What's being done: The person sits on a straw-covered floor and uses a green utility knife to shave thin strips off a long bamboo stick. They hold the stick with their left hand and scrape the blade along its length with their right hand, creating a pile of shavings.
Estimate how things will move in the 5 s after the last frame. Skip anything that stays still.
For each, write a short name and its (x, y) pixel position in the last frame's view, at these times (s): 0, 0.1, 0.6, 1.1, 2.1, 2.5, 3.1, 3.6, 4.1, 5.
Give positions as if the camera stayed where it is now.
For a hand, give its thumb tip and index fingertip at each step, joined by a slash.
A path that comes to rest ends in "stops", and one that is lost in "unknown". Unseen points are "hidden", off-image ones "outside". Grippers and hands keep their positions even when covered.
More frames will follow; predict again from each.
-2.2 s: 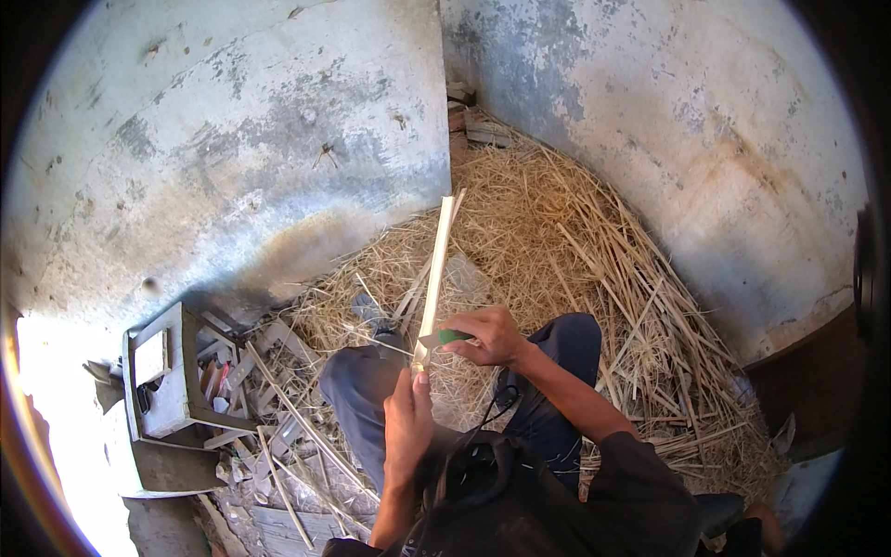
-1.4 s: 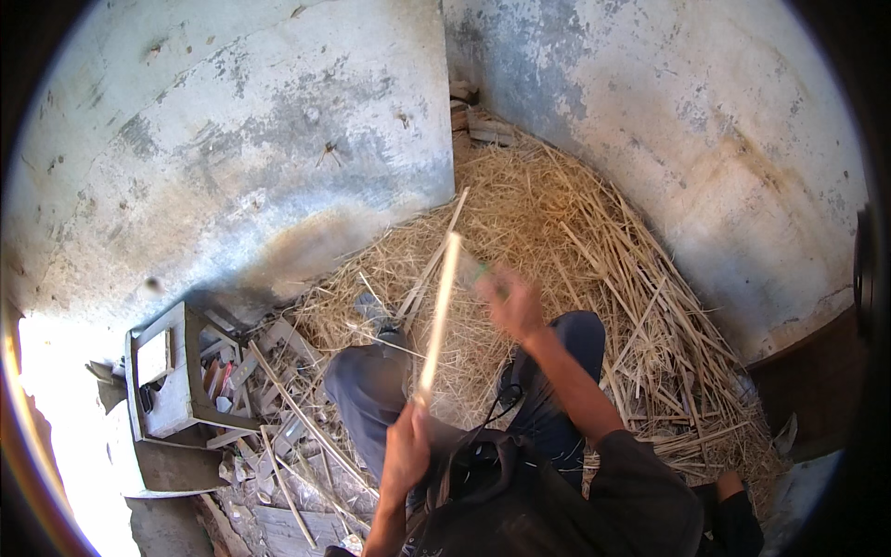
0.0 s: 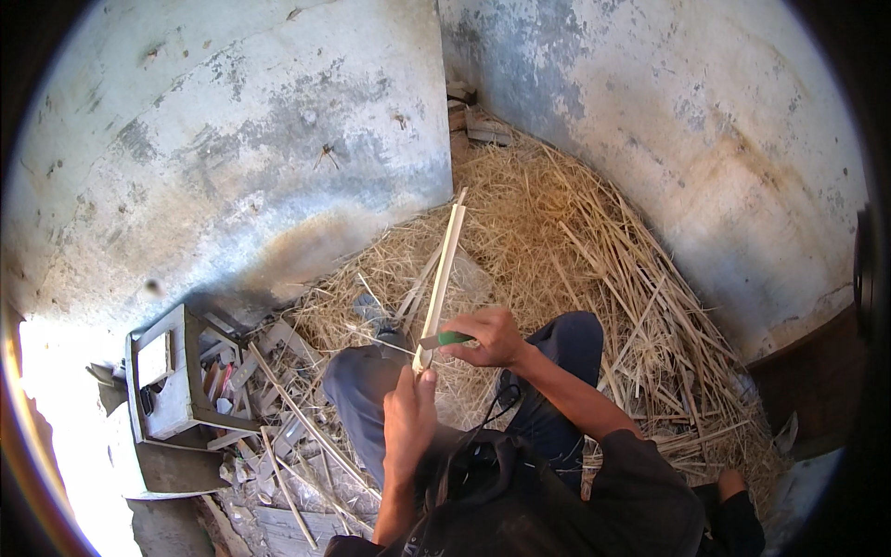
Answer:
split bamboo stick: (436, 304) (437, 306) (434, 309) (453, 368) (429, 312) (428, 312) (426, 340) (418, 322) (430, 333) (443, 313)
green utility knife: (451, 337) (452, 336) (451, 337) (539, 229) (450, 340) (448, 341) (498, 283) (442, 346) (482, 283) (458, 359)
left hand: (428, 373)/(424, 384) (432, 374)/(425, 385) (428, 379)/(427, 385) (436, 427)/(434, 424) (426, 371)/(433, 392) (423, 375)/(431, 397) (417, 399)/(423, 425) (411, 377)/(421, 402) (414, 389)/(427, 414) (436, 388)/(424, 401)
right hand: (440, 352)/(447, 333) (441, 350)/(448, 331) (441, 351)/(451, 330) (537, 232)/(526, 247) (440, 356)/(447, 336) (438, 357)/(450, 333) (484, 291)/(486, 288) (437, 361)/(437, 341) (468, 292)/(473, 277) (452, 374)/(453, 350)

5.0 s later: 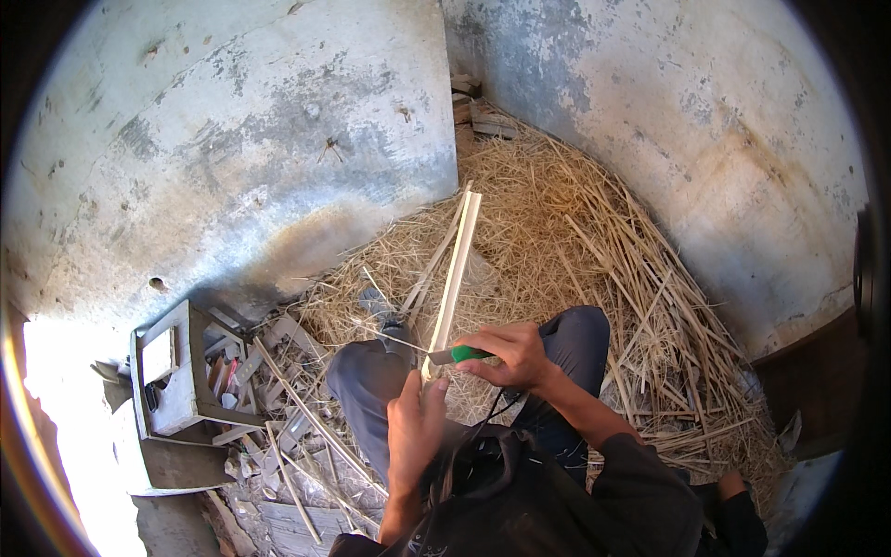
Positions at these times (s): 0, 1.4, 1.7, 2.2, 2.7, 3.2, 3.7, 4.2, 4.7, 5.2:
split bamboo stick: (448, 306) (465, 324) (467, 328) (464, 331) (427, 348) (452, 340) (471, 352) (469, 354) stops
green utility knife: (464, 354) (497, 316) (499, 321) (497, 320) (568, 240) (500, 315) (524, 288) (525, 283) stops
left hand: (441, 382)/(429, 395) (452, 392)/(440, 397) (454, 402)/(444, 409) (449, 409)/(441, 415) (419, 417)/(418, 420) (438, 412)/(434, 408) (450, 423)/(446, 418) (450, 426)/(447, 422) (448, 426)/(442, 426) (446, 429)/(436, 434)
right hand: (457, 369)/(459, 344) (482, 327)/(491, 308) (486, 333)/(497, 309) (484, 332)/(498, 305) (568, 244)/(567, 248) (485, 325)/(495, 307) (509, 297)/(519, 279) (511, 293)/(523, 276) (511, 288)/(521, 276) (517, 285)/(527, 274)

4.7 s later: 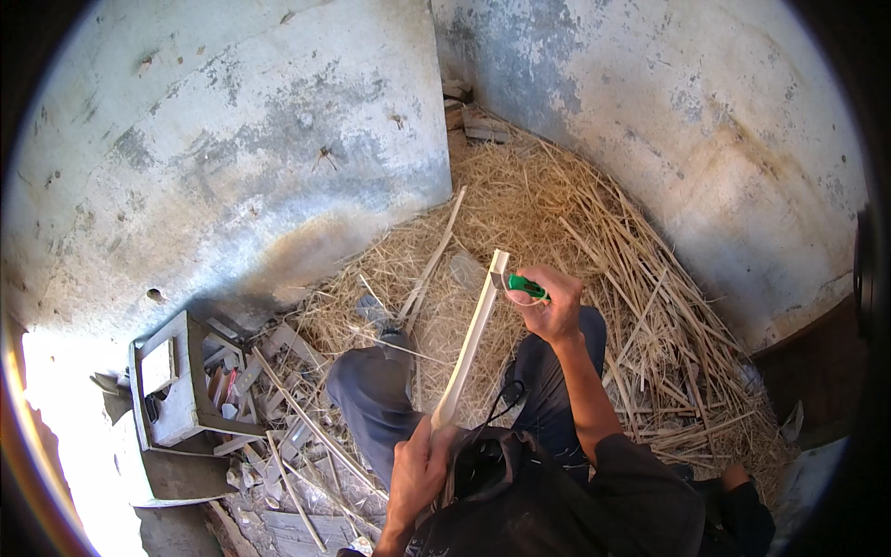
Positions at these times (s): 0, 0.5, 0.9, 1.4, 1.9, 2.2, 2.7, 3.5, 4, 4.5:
split bamboo stick: (465, 359) (463, 361) (418, 371) (434, 353) (453, 358) (459, 352) (449, 348) (455, 339) stops
green utility knife: (522, 284) (526, 281) (555, 247) (518, 295) (506, 307) (512, 309) (549, 287) (481, 348) stops
left hand: (448, 429)/(442, 430) (446, 432)/(437, 437) (412, 437)/(411, 449) (429, 406)/(433, 425) (440, 385)/(445, 383) (454, 376)/(463, 381) (442, 369)/(453, 387) (450, 372)/(454, 377) (450, 380)/(451, 392) (448, 383)/(450, 398)
right hand: (506, 290)/(517, 278) (513, 287)/(522, 276) (554, 253)/(547, 259) (487, 303)/(474, 284) (468, 322)/(463, 310) (475, 325)/(469, 314) (530, 294)/(514, 292) (470, 362)/(472, 334) (471, 359)/(475, 326) (473, 361)/(478, 329)

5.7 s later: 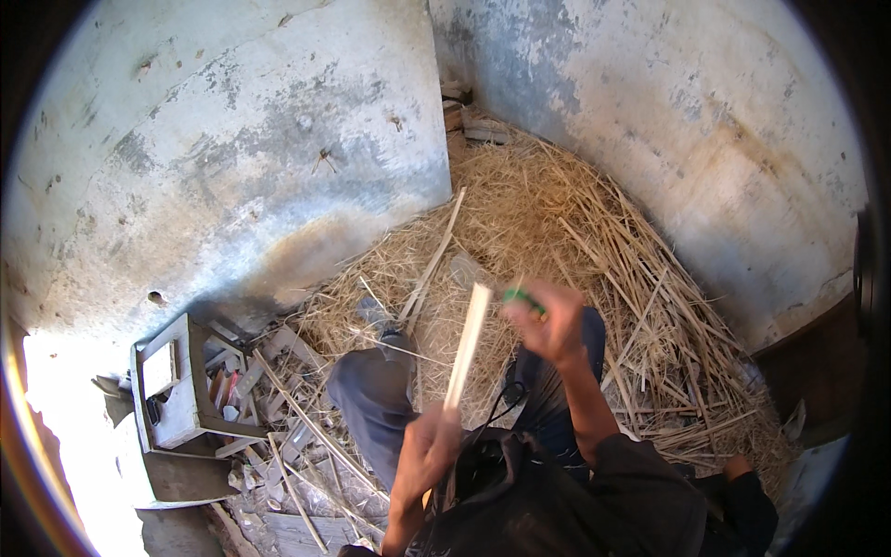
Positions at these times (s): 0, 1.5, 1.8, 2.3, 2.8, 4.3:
split bamboo stick: (459, 373) (460, 354) (462, 357) (455, 371) (433, 376) (453, 360)
green utility knife: (518, 297) (483, 358) (486, 360) (497, 337) (507, 319) (477, 363)
left hand: (450, 413)/(455, 433) (451, 400)/(444, 412) (451, 403)/(445, 417) (445, 414)/(441, 422) (426, 408)/(429, 434) (438, 397)/(448, 433)
right hand: (504, 299)/(510, 283) (467, 373)/(485, 346) (471, 371)/(491, 346) (483, 345)/(500, 325) (491, 327)/(498, 315) (463, 378)/(481, 353)

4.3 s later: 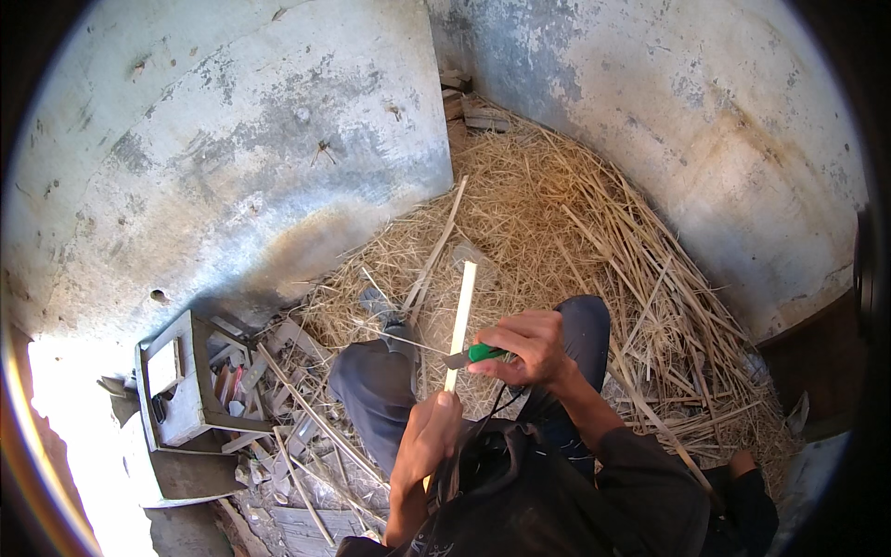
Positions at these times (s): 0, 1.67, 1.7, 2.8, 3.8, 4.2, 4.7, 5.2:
split bamboo stick: (455, 351) (448, 358) (451, 356) (474, 293) (466, 290) (482, 315) (471, 287) (472, 291)
green utility knife: (480, 354) (542, 275) (538, 275) (486, 347) (483, 355) (565, 259) (480, 355) (486, 351)
left hand: (441, 389)/(451, 425) (442, 377)/(450, 402) (444, 377)/(452, 401) (439, 391)/(456, 398) (437, 393)/(446, 424) (440, 415)/(447, 439) (435, 391)/(445, 424) (435, 402)/(446, 434)
right hand: (466, 369)/(484, 343) (518, 287)/(505, 275) (518, 286)/(502, 275) (472, 366)/(477, 340) (472, 369)/(484, 343) (550, 265)/(547, 259) (468, 371)/(479, 345) (470, 370)/(487, 340)

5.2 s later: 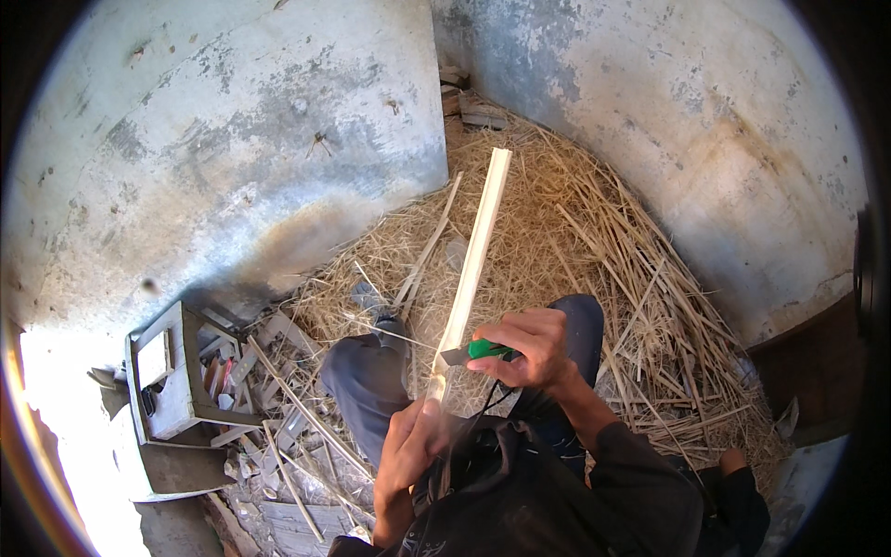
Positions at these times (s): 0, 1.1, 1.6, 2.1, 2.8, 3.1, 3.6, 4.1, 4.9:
split bamboo stick: (468, 287) (449, 286) (513, 329) (465, 290) (466, 288) (462, 294) (454, 339) (461, 298) (460, 300)
green utility knife: (480, 348) (466, 343) (572, 255) (473, 342) (481, 341) (482, 335) (567, 228) (477, 345) (482, 326)
left hand: (428, 399)/(439, 431) (422, 391)/(433, 421) (449, 434)/(452, 461) (428, 390)/(439, 410) (442, 397)/(451, 425) (436, 401)/(444, 431) (420, 417)/(429, 445) (424, 389)/(435, 422) (427, 389)/(433, 424)
right hand: (465, 367)/(482, 336) (452, 360)/(464, 335) (544, 237)/(545, 235) (464, 358)/(474, 334) (466, 360)/(483, 332) (469, 352)/(484, 325) (560, 233)/(555, 235) (464, 361)/(471, 336) (467, 345)/(478, 319)

